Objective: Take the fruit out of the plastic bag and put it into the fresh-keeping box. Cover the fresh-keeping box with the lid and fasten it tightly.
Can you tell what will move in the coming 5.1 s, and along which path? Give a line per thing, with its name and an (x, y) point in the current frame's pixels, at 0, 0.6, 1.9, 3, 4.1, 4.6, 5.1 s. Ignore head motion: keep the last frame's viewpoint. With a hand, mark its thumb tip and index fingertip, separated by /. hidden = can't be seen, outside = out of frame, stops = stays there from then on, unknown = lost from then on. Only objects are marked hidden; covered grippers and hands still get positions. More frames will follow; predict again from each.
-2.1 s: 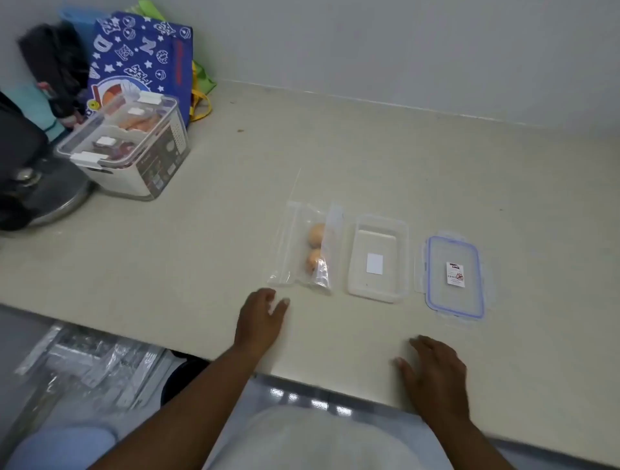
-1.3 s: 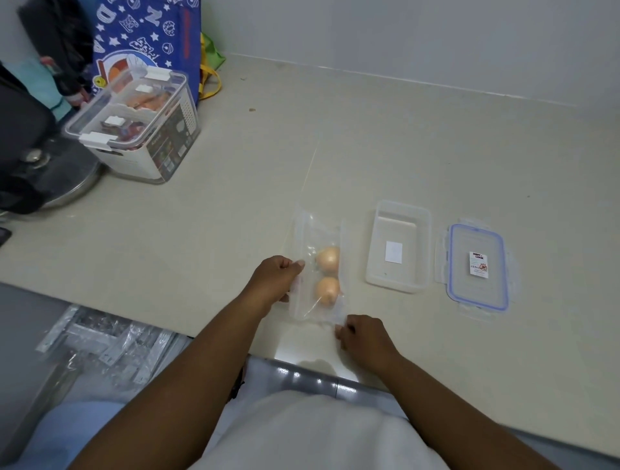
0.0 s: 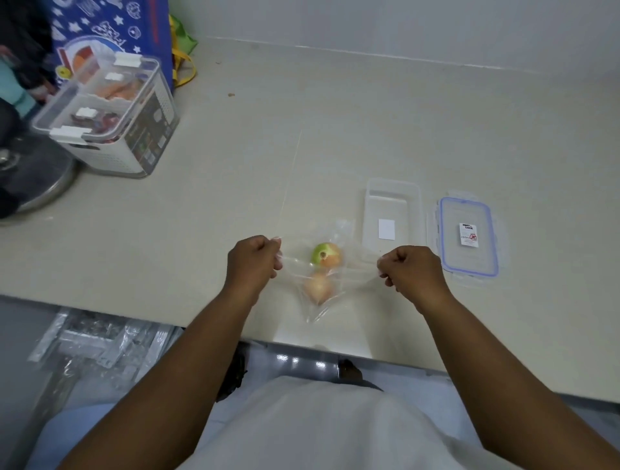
clear plastic zip bag: (327, 273) (331, 278) (327, 270) (332, 263) (284, 266) (296, 219) (292, 217)
green and orange round fruit: (325, 257) (319, 265) (402, 248) stops
orange round fruit: (319, 287) (326, 289) (321, 281) (386, 222) (402, 222) stops
left hand: (279, 240)/(282, 260) (309, 249)/(305, 269) (309, 251)/(308, 267) (300, 248)/(300, 263) (279, 308)/(269, 281) (294, 258)/(279, 233) (325, 245)/(318, 229)
right hand: (379, 263)/(377, 268) (323, 272)/(312, 251) (326, 294)/(327, 281) (383, 230)/(385, 213) (296, 297)/(300, 264) (307, 244)/(312, 214) (348, 248)/(354, 221)

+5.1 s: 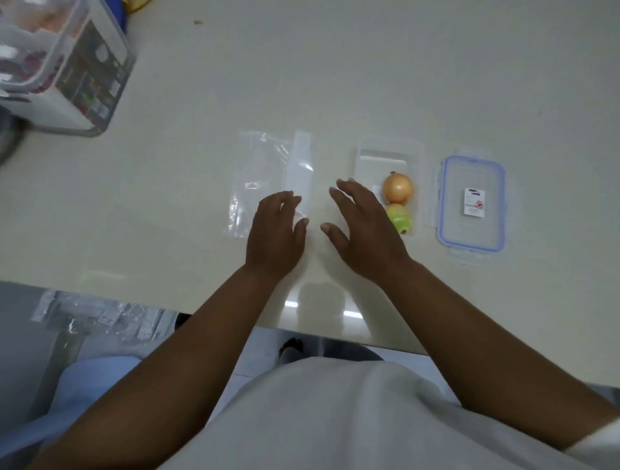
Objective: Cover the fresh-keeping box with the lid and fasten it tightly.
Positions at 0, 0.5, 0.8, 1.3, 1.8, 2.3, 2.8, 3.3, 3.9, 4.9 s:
green and orange round fruit: (397, 219) (397, 219) (397, 219) (397, 219) (397, 219) (397, 219) (394, 218) (393, 218) (409, 231) (413, 219)
orange round fruit: (397, 188) (397, 188) (397, 188) (397, 188) (397, 188) (397, 188) (399, 188) (397, 188) (369, 221) (380, 237)
clear plastic food box: (387, 188) (387, 188) (387, 188) (387, 188) (387, 188) (389, 191) (387, 192) (387, 192) (378, 230) (381, 230)
clear lid with blue rim: (472, 204) (472, 204) (485, 207) (464, 197) (389, 185) (388, 186) (388, 185) (388, 186) (378, 224) (383, 224)
left hand: (302, 220)/(295, 199) (486, 224)/(460, 205) (473, 215)/(444, 198) (439, 196)/(402, 175) (369, 183)/(337, 169) (370, 186)/(350, 191) (368, 186)/(352, 184) (367, 184)/(356, 183) (339, 210)/(313, 200) (336, 227)/(320, 225)
right hand: (326, 225)/(336, 191) (511, 224)/(527, 223) (500, 217)/(515, 228) (492, 209)/(502, 224) (418, 190)/(434, 206) (408, 194)/(428, 190) (408, 193)/(423, 193) (407, 193)/(420, 192) (396, 200)/(380, 193) (425, 235)/(437, 235)

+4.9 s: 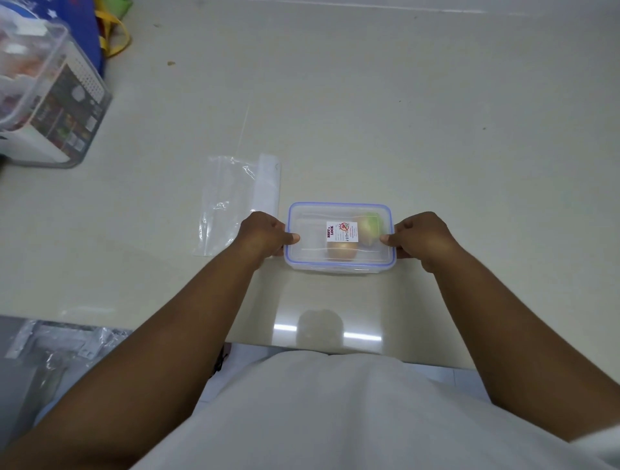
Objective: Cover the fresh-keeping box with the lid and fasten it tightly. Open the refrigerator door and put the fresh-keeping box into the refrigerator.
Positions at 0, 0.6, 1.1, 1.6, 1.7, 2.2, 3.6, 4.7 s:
orange round fruit: (341, 247) (326, 248) stops
left hand: (297, 241)/(281, 239) (299, 238)/(289, 238) (289, 247)/(276, 238) (466, 454)/(466, 444) outside outside outside (300, 242)/(286, 229)
right hand: (381, 243)/(394, 243) (385, 237)/(393, 250) (398, 286)/(409, 273) outside outside unknown

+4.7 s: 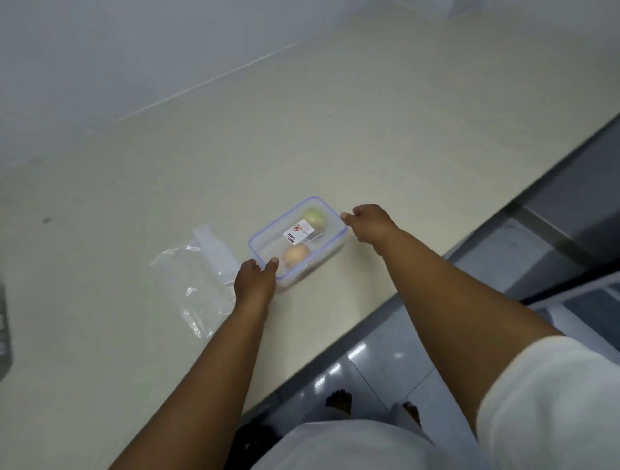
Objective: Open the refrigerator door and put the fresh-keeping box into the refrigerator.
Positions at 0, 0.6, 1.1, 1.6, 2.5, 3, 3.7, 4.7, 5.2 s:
green and orange round fruit: (313, 219) (396, 246) outside outside outside outside outside outside hidden
orange round fruit: (296, 256) (366, 264) outside outside outside outside outside outside hidden
clear plastic food box: (299, 242) (388, 258) outside outside outside outside outside outside hidden
clear lid with blue rim: (298, 235) (391, 252) outside outside outside outside outside outside hidden
left hand: (274, 260)/(255, 263) (343, 274)/(330, 252) (575, 320)/(582, 298) outside outside outside outside outside outside
right hand: (342, 213)/(354, 212) (428, 267)/(429, 260) outside outside outside outside outside unknown

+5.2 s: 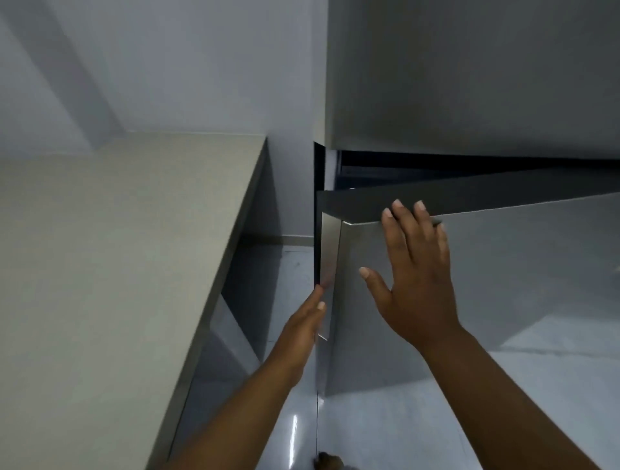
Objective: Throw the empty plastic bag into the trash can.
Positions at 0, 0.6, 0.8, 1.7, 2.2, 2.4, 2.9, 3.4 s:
gray lower refrigerator door: (475, 310) (439, 239) (422, 235) hidden hidden hidden hidden hidden
left hand: (322, 298)/(321, 285) (326, 228)/(318, 219) (322, 243)/(308, 233) outside outside outside outside outside
right hand: (365, 264)/(390, 212) (352, 221)/(366, 174) (341, 226)/(353, 185) outside outside outside outside outside

